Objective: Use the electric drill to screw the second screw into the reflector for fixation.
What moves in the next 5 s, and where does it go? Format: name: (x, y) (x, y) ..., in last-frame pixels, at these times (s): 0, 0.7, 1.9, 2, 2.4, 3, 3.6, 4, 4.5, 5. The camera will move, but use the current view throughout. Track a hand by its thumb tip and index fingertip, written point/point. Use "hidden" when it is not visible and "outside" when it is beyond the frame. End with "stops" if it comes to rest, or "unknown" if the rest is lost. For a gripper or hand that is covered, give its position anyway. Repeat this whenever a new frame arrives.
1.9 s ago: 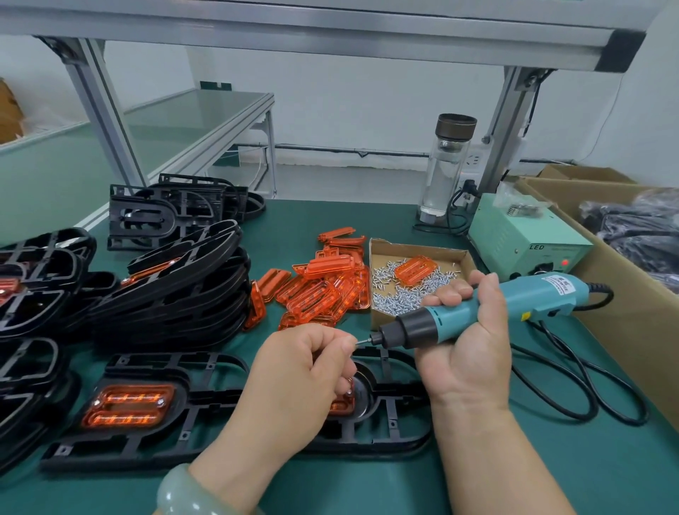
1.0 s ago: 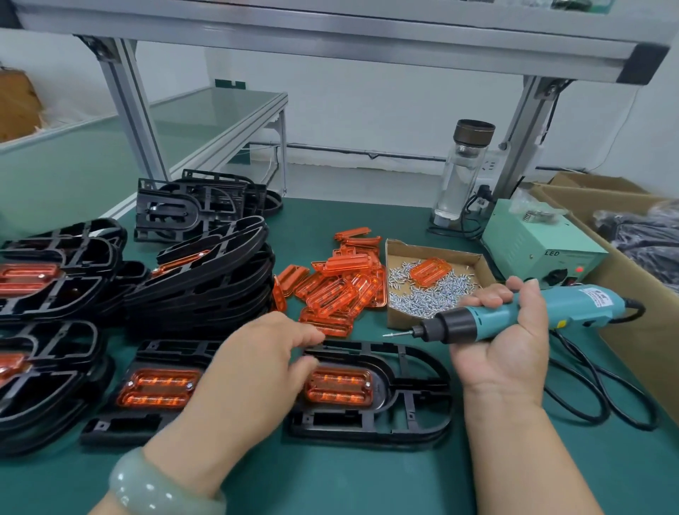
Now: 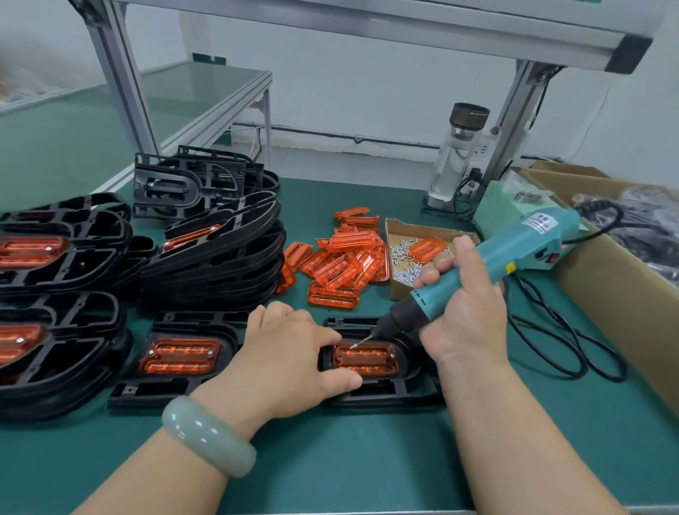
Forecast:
teal electric screwdriver: (483, 268) (456, 245) (386, 213) (386, 212) (394, 218) (398, 222) (398, 221) (396, 220) (395, 210) (502, 248)
small silver screw: (354, 346) (343, 350) (340, 352) (340, 351) (341, 353) stops
right hand: (450, 237)/(455, 248) (408, 232)/(419, 234) (330, 248)/(330, 226) (327, 245)/(330, 227) (342, 243)/(345, 234) (341, 249)/(350, 242) (343, 245)/(345, 229) (345, 240)/(346, 226) (348, 233)/(346, 215) (509, 211)/(491, 222)

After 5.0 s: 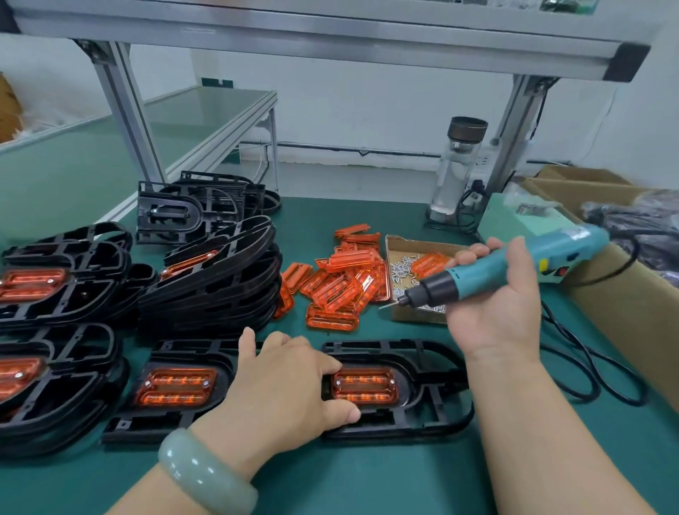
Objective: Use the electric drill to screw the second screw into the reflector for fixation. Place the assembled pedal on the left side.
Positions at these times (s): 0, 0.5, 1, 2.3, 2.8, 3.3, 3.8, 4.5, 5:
teal electric screwdriver: (501, 268) (500, 289) (513, 292) (494, 298) (490, 296) (479, 297) (468, 299) (463, 296) (463, 294)
black pedal with orange reflector: (386, 390) (387, 390) (402, 381) (213, 379) (204, 369) (210, 364) stops
black plastic pedal base: (186, 213) (186, 213) (186, 213) (186, 213) (186, 213) (186, 213) (202, 203) (193, 210) (187, 208)
left hand: (363, 400)/(342, 344) (371, 385)/(348, 333) (458, 429)/(432, 333) (259, 410)/(292, 328) (262, 374)/(287, 310) (261, 292)/(273, 280) (208, 182)/(223, 188) (174, 192)/(184, 183) (158, 196)/(194, 177)
right hand: (506, 230)/(488, 241) (508, 264)/(494, 264) (528, 267)/(504, 269) (510, 272)/(488, 276) (508, 269)/(484, 273) (492, 268)/(472, 273) (464, 290)/(424, 268) (449, 275)/(425, 266) (471, 275)/(456, 269)

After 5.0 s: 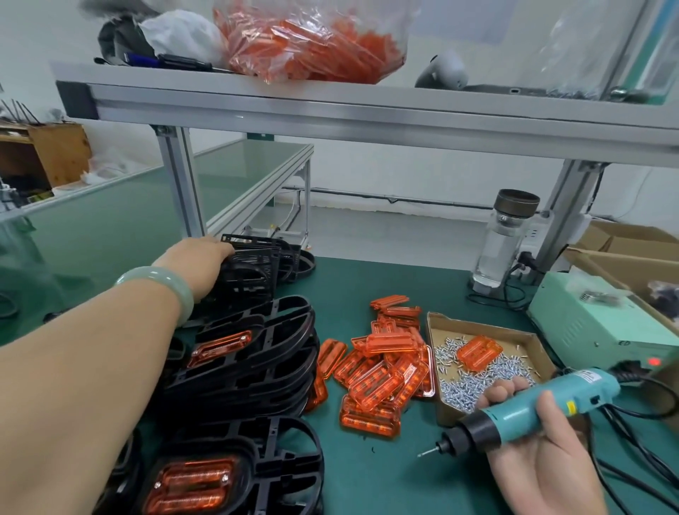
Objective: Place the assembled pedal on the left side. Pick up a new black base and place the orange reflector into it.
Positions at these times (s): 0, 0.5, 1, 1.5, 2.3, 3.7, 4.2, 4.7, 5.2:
teal electric screwdriver: (530, 410) (529, 408) (548, 411) (598, 411) (583, 408) (577, 411) stops
black plastic pedal base: (225, 276) (234, 272) (325, 173) (470, 429) outside stops
orange reflector: hidden hidden hidden hidden hidden (433, 351) (439, 389) (423, 406) (388, 485)
left hand: (198, 264)/(235, 243) (199, 259)/(215, 238) (296, 192)/(307, 166) (428, 387)/(456, 356) (410, 451)/(437, 432) (428, 365)/(462, 356) (439, 402)/(464, 390) (423, 410)/(440, 412) (401, 448)/(407, 450)
right hand: (542, 389)/(520, 376) (557, 403)/(519, 372) (566, 386)/(536, 374) (585, 380)/(579, 387) (575, 379)/(566, 379) (573, 381)/(569, 382) (573, 381)/(567, 381) stops

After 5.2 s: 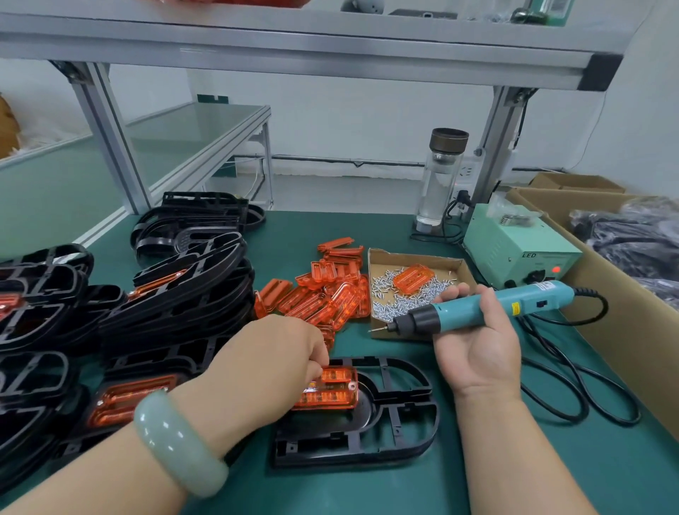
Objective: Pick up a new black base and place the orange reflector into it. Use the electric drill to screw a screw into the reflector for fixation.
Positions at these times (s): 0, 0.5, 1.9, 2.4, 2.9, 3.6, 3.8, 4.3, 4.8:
orange reflector: (324, 388) (326, 402) (333, 408) (337, 405) stops
left hand: (326, 349)/(333, 352) (316, 354)/(324, 362) (314, 388)/(322, 374) unknown
right hand: (477, 283)/(470, 285) (476, 283)/(468, 285) (478, 283)/(471, 285) (484, 283)/(477, 283) (492, 277)/(476, 276) (487, 281)/(481, 280) (487, 281)/(482, 280) (488, 280)/(476, 274) (493, 283)/(476, 276)

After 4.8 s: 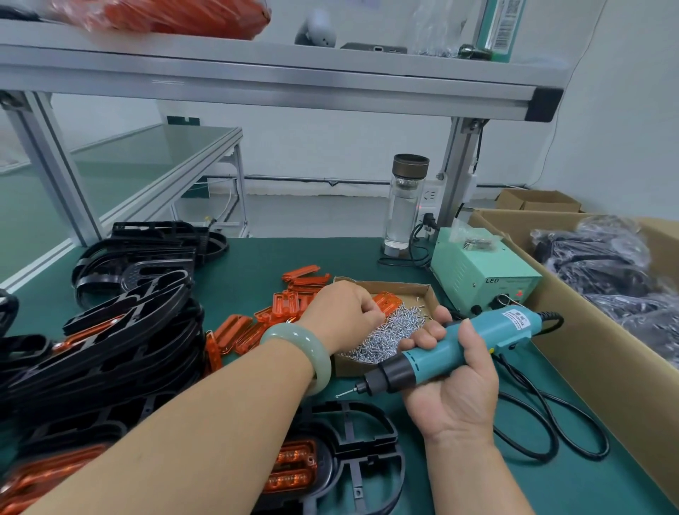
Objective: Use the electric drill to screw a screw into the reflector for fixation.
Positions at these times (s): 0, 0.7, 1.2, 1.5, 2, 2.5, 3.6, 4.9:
left hand: (383, 309)/(383, 321) (300, 327)/(312, 323) (315, 393)/(332, 383) (314, 400)/(330, 385) (317, 394)/(331, 383) (313, 388)/(330, 386) (305, 386)/(323, 395) (311, 411)/(310, 381)
right hand: (456, 317)/(439, 308) (464, 316)/(454, 316) (476, 319)/(463, 320) (468, 319)/(456, 318) (463, 319)/(452, 318) (461, 319)/(454, 318) (450, 321)/(449, 316) (453, 320)/(450, 317)

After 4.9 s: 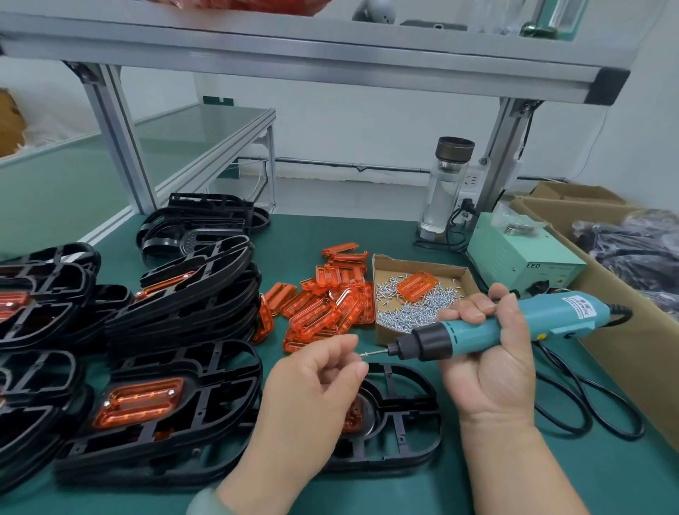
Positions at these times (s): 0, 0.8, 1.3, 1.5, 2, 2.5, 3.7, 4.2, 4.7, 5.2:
teal electric screwdriver: (499, 330) (519, 308) (517, 310) (513, 309) (509, 303) (496, 299) (443, 273) (441, 273) (427, 268) (445, 276)
small silver screw: (363, 356) (365, 361) (372, 392) (375, 401) (374, 411) (370, 414) stops
left hand: (362, 364)/(363, 337) (366, 412)/(354, 368) (365, 414)/(371, 398) (365, 413)/(370, 400) (363, 415)/(372, 396) (364, 416)/(369, 400) (367, 416)/(370, 409) (366, 416)/(367, 409) (369, 416)/(371, 413) (368, 417)/(371, 407)
right hand: (499, 293)/(497, 290) (483, 272)/(496, 277) (469, 281)/(485, 289) (462, 282)/(476, 289) (447, 289)/(459, 287) (431, 290)/(445, 286) (381, 293)/(388, 286) (379, 295)/(386, 288) (364, 290)/(373, 276) (388, 287)/(393, 275)

